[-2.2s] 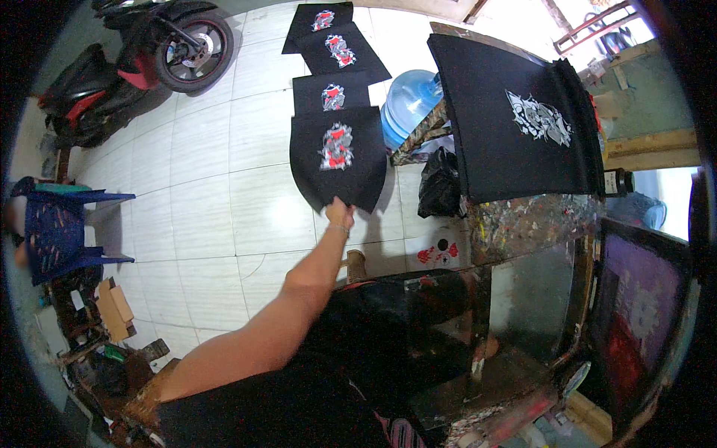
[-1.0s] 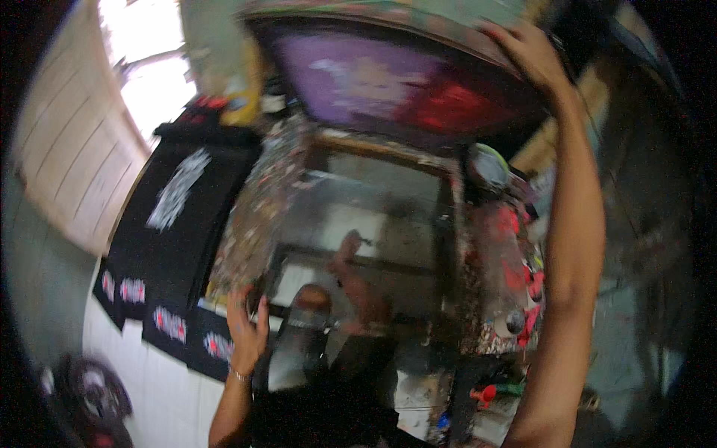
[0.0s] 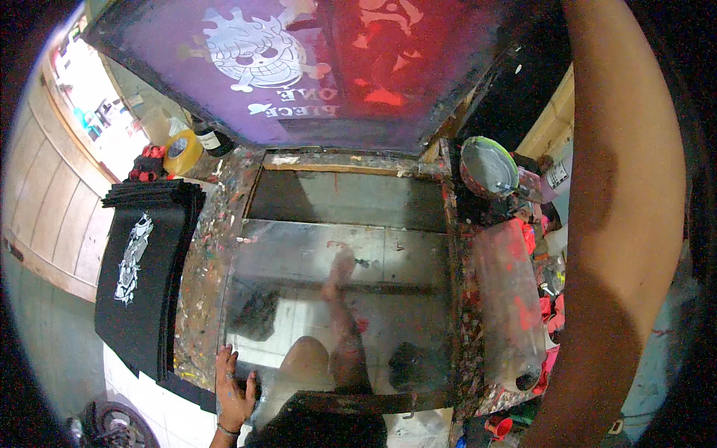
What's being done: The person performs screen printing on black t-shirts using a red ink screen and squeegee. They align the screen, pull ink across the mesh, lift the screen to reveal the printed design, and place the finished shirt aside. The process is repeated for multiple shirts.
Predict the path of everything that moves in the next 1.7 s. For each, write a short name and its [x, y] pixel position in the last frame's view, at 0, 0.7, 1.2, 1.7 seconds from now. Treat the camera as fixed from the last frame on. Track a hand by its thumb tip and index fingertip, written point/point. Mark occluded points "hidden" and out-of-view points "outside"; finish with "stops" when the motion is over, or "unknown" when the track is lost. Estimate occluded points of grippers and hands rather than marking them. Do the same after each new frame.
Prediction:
left hand: [250, 377]/[233, 353] [248, 376]/[231, 351] [255, 370]/[238, 347] [171, 268]/[160, 252]

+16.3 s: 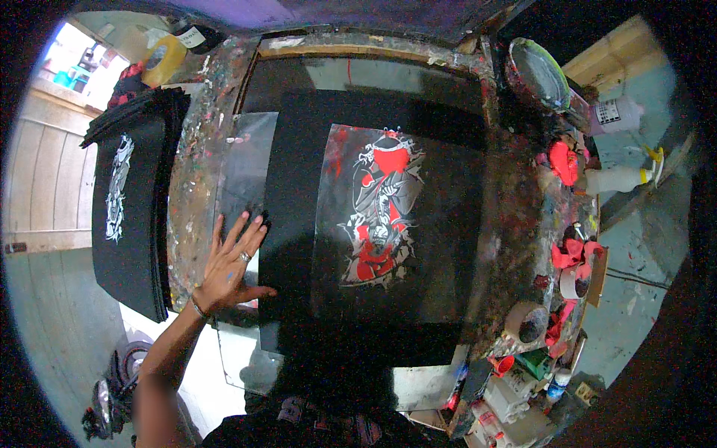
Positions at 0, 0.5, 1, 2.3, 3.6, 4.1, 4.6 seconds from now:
black fabric piece with white and grey print: [370, 218] [412, 352] stops
screen printing frame with purple mesh and red ink: hidden hidden outside [345, 22] [351, 187] stops
clear plastic sheet with red print: [387, 224] [387, 224] [411, 208] [547, 293] [547, 293] [536, 262] [518, 240]
roll of beige tape: [528, 323] [528, 323] [528, 323] [528, 323] [527, 315] [530, 378] [569, 368]
left hand: [271, 292]/[263, 226] [272, 272]/[259, 220] [413, 283]/[412, 240] [349, 349]/[283, 361] [439, 325]/[451, 277] [504, 285]/[497, 232] [513, 228]/[491, 205]

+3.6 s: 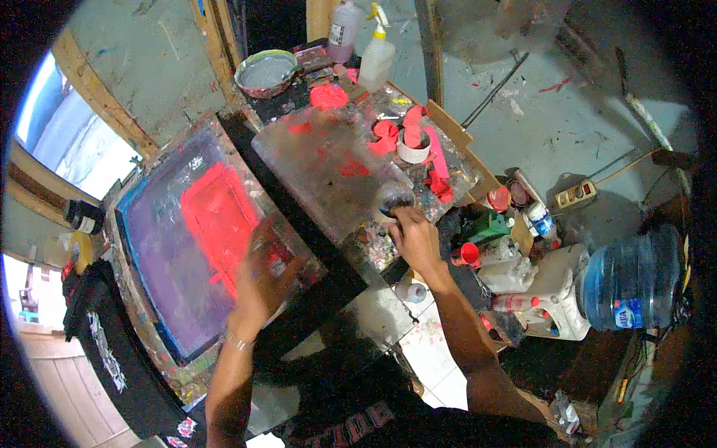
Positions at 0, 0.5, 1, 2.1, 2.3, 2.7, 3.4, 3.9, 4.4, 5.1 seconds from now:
roll of beige tape: [394, 203] [468, 236] [486, 194] [521, 226] [524, 225] [524, 225] [524, 225] [524, 225] [524, 225] hidden
small white stick like a cigarette: hidden hidden hidden hidden hidden [384, 116] [384, 116] [384, 116] [388, 124] [428, 151]
left hand: [303, 265]/[277, 231] [333, 203]/[295, 182] [297, 170]/[288, 173] [276, 207]/[257, 198] [258, 264]/[240, 244] [230, 334]/[215, 322] [198, 345]/[197, 340] [224, 319]/[219, 310] [230, 348]/[229, 347] [402, 189]/[395, 160]
right hand: [392, 229]/[398, 212] [471, 247]/[476, 243] [481, 214]/[486, 214] [516, 231]/[520, 230] [523, 235]/[527, 231] [421, 123]/[421, 117] [401, 123]/[401, 121] [407, 105]/[406, 104] [397, 123]/[399, 120] [433, 152]/[426, 149]

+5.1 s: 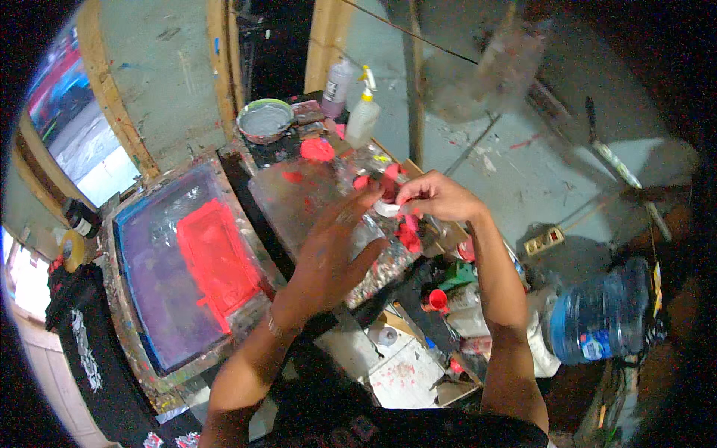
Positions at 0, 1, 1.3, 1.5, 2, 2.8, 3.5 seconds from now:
small white stick like a cigarette: [400, 208] [442, 265] [444, 276] [444, 279] [470, 304] [410, 312] [358, 336]
left hand: [373, 240]/[369, 216] [433, 270]/[427, 268] [438, 275]/[427, 272] [440, 283]/[433, 280] [431, 336]/[429, 331] [236, 373]/[202, 350] [256, 342]/[241, 319]
right hand: [405, 209]/[399, 206] [444, 267]/[438, 264] [450, 270]/[445, 269] [451, 275]/[448, 275] [468, 292]/[467, 289] [409, 310]/[406, 305] [362, 332]/[357, 327]

